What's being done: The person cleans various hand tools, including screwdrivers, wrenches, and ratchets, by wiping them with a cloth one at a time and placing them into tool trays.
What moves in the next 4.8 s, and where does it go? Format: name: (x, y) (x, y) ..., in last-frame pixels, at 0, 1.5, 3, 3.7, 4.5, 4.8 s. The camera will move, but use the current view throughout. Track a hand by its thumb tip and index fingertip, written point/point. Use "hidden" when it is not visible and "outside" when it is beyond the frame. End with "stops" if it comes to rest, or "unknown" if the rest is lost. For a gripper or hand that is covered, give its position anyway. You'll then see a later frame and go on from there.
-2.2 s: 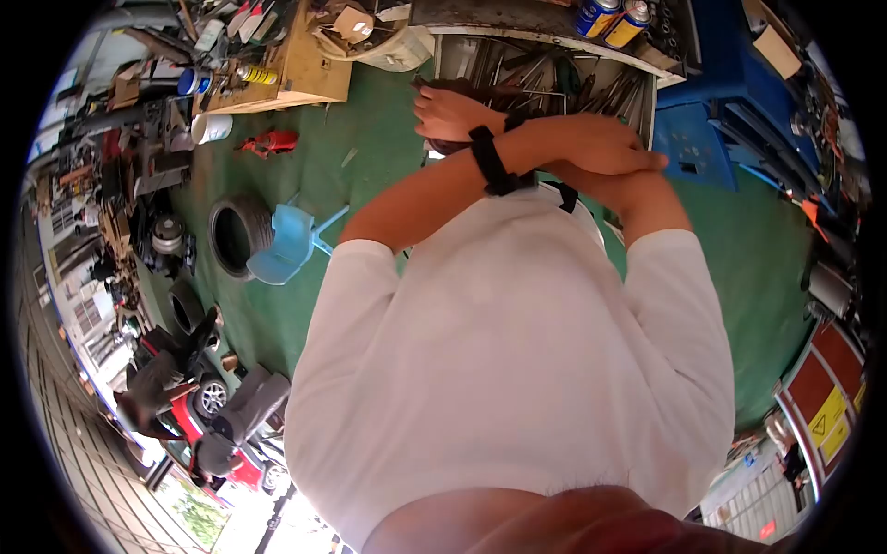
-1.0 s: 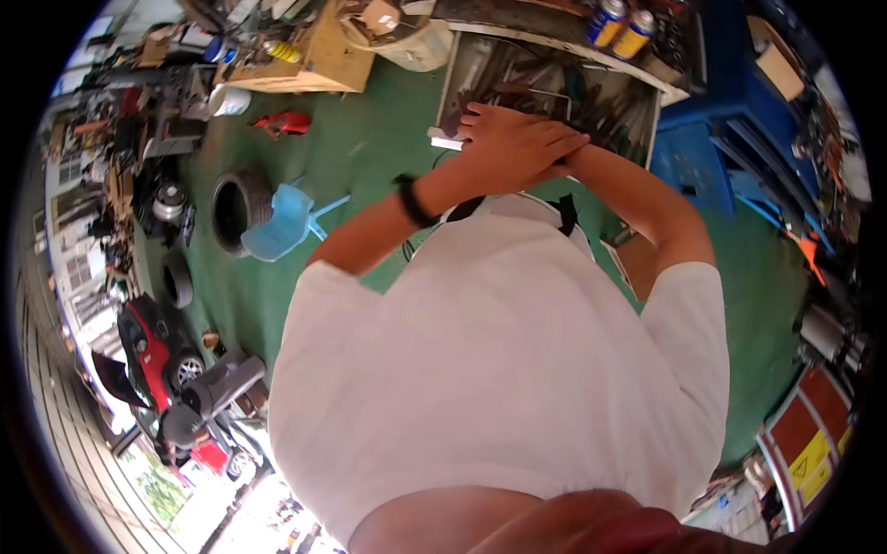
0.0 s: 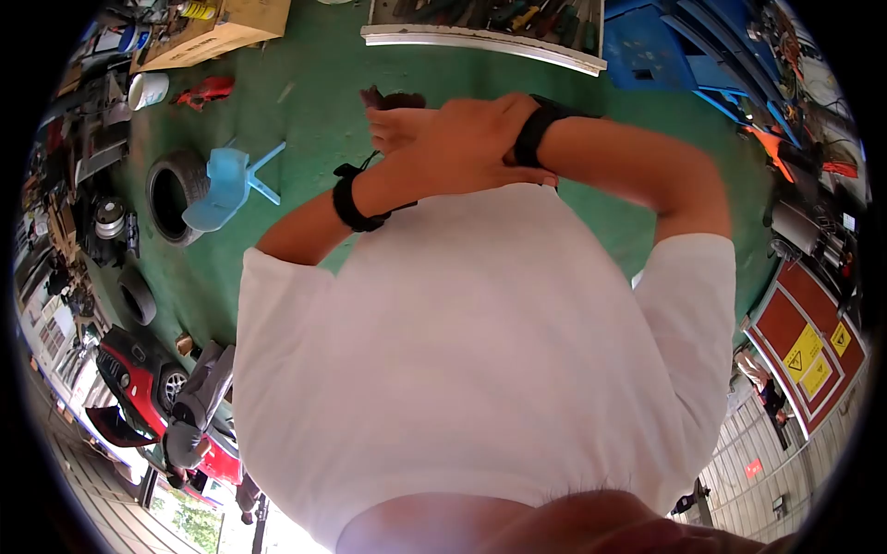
dark maroon cloth: (392, 101) hidden (605, 22) outside outside outside
small wooden stool: (600, 160) (600, 160) (600, 160) (600, 160) (624, 149) (622, 151)
left hand: (548, 188)/(527, 119) (691, 113)/(654, 111) (753, 60)/(735, 62) (619, 1)/outside (737, 2)/outside (720, 14)/(731, 7)
right hand: (427, 135)/(423, 136) (445, 140)/(449, 134) (626, 23)/(617, 15) (694, 13)/outside (671, 153)/(672, 146) (630, 158)/(632, 157)

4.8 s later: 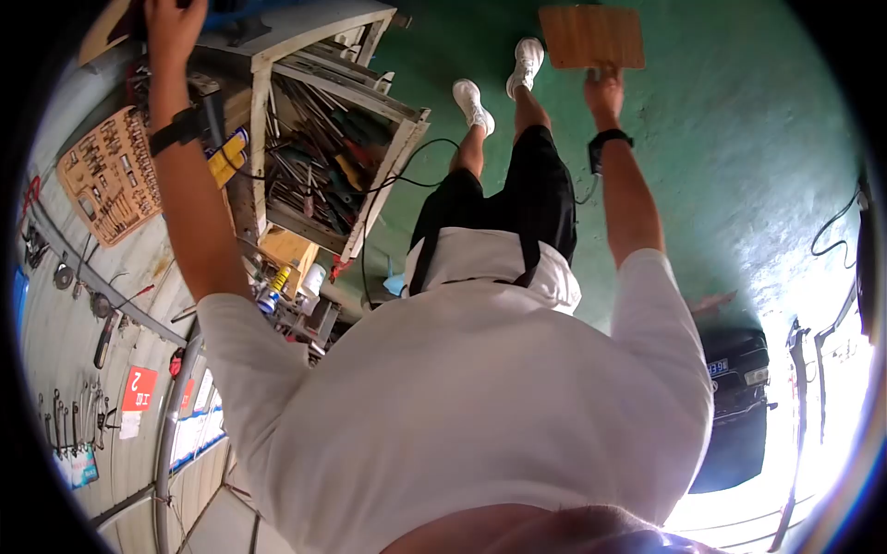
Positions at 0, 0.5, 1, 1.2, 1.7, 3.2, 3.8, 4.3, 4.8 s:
dark maroon cloth: (169, 4) outside outside outside (162, 0) outside (176, 31) (437, 13) (455, 117)
right hand: (593, 68)/(596, 58) (516, 140)/(524, 137) (516, 127)/(521, 122) (498, 110)/(505, 114) (512, 18)/(496, 19) unknown

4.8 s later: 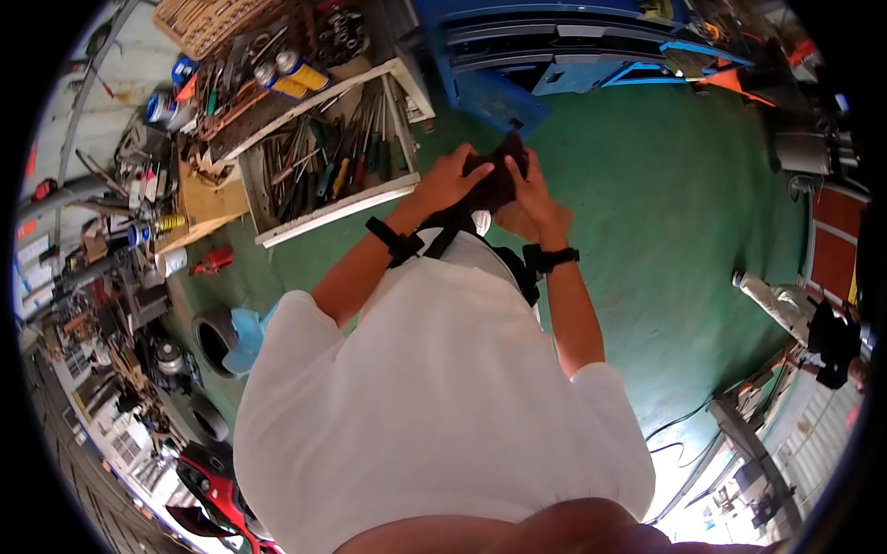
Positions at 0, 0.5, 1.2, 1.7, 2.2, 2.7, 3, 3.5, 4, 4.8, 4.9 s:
dark maroon cloth: (495, 175) (401, 179) (432, 161) (345, 188) (364, 203) (379, 202) (339, 222) (388, 195) (463, 110) (558, 94) (562, 97)
left hand: (491, 168)/(474, 160) (392, 194)/(382, 169) (373, 212)/(379, 184) (379, 193)/(365, 169) (342, 226)/(334, 204) (363, 213)/(359, 201) (329, 232)/(334, 234) (370, 214)/(367, 198) (452, 128)/(445, 117) (503, 70)/(505, 68) (503, 53)/(506, 54)
right hand: (510, 156)/(515, 150) (410, 165)/(399, 155) (452, 144)/(444, 132) (342, 194)/(326, 184) (388, 206)/(375, 191) (388, 202)/(376, 180) (345, 220)/(332, 203) (399, 192)/(393, 177) (477, 96)/(482, 92) (566, 98)/(570, 92) (582, 102)/(586, 97)

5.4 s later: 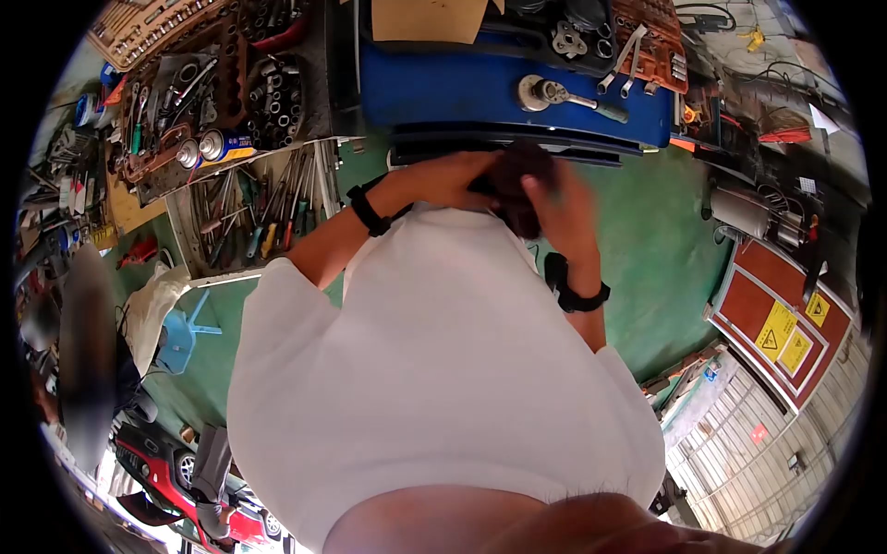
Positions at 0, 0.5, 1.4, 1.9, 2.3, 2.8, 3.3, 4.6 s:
dark maroon cloth: (518, 183) (465, 99) (477, 93) (469, 97) stops
silver combination wrench: (633, 65) (633, 65) (641, 58) (657, 64) (649, 55) (640, 59) stops
left hand: (490, 199)/(518, 162) (445, 108)/(450, 70) (498, 110)/(478, 53) (656, 157)/(640, 152) (672, 134)/(663, 161) (657, 161)/(636, 183) (669, 144)/(669, 124) (711, 198)/(705, 198)
right hand: (522, 181)/(531, 164) (635, 108)/(638, 101) (625, 64)/(640, 65) (655, 63)/(670, 73) (646, 49)/(648, 52) (636, 47)/(648, 49) (830, 148)/(827, 129) (849, 292)/(840, 280)

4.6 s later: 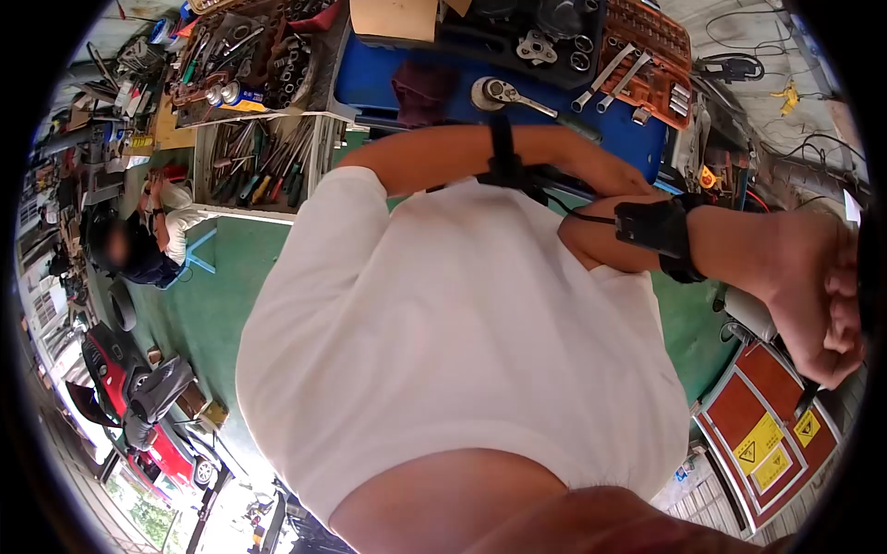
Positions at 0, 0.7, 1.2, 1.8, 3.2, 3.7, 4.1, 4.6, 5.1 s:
dark maroon cloth: (424, 91) (424, 91) (424, 91) (424, 91) (432, 84) (381, 73) (539, 190) (521, 276) (547, 342)
long silver ring wrench: (603, 76) (603, 76) (603, 76) (603, 76) (611, 88) (535, 75) (529, 217) (567, 252) (580, 362)
left hand: (652, 208)/(655, 217) (643, 210)/(653, 203) (613, 201)/(626, 194) (631, 187)/(633, 179) (436, 103)/(431, 66) (352, 77)/(380, 52) (518, 198)/(550, 137) (507, 318)/(509, 250) (546, 365)/(546, 336)

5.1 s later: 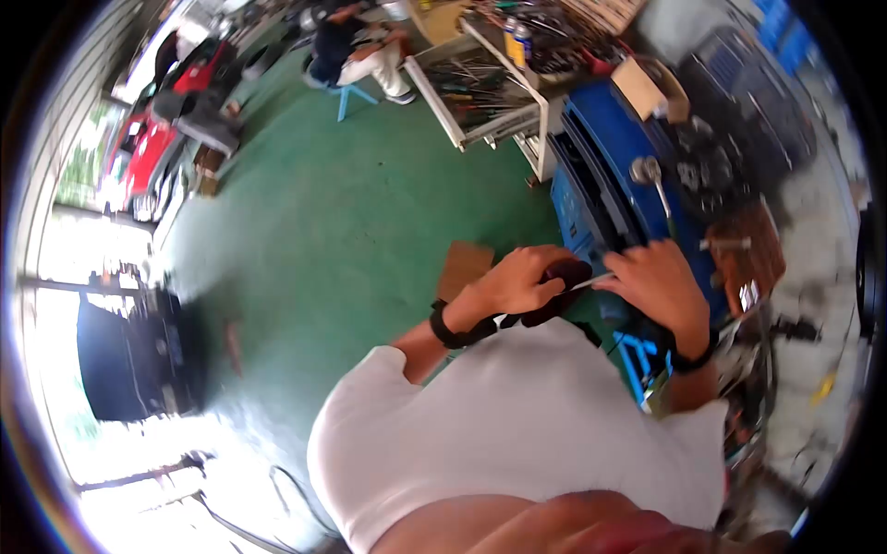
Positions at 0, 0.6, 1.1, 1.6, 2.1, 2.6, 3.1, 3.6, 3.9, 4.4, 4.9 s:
dark maroon cloth: (561, 284) (496, 339) (553, 375) (605, 391) (609, 422) (663, 449) (641, 440) (665, 452) (650, 436) (612, 414) (574, 417)
long silver ring wrench: (593, 281) (549, 329) (586, 376) (640, 407) (655, 378) (714, 437) (755, 460) (664, 424) (650, 415) (627, 415) (610, 413)
left hand: (553, 284)/(572, 266) (492, 369)/(511, 326) (554, 390)/(563, 339) (596, 396)/(612, 381) (621, 440)/(620, 420) (658, 468)/(667, 440) (636, 459)/(655, 431) (664, 477)/(687, 419) (661, 447)/(660, 426) (616, 415)/(619, 404) (581, 416)/(574, 405)
right hand: (598, 287)/(624, 274) (564, 338)/(592, 330) (591, 388)/(616, 381) (657, 420)/(664, 419) (711, 456)/(708, 413) (702, 455)/(684, 456) (754, 445)/(736, 459) (654, 448)/(659, 445) (648, 438)/(649, 428) (639, 443)/(640, 437) (631, 430)/(643, 427)

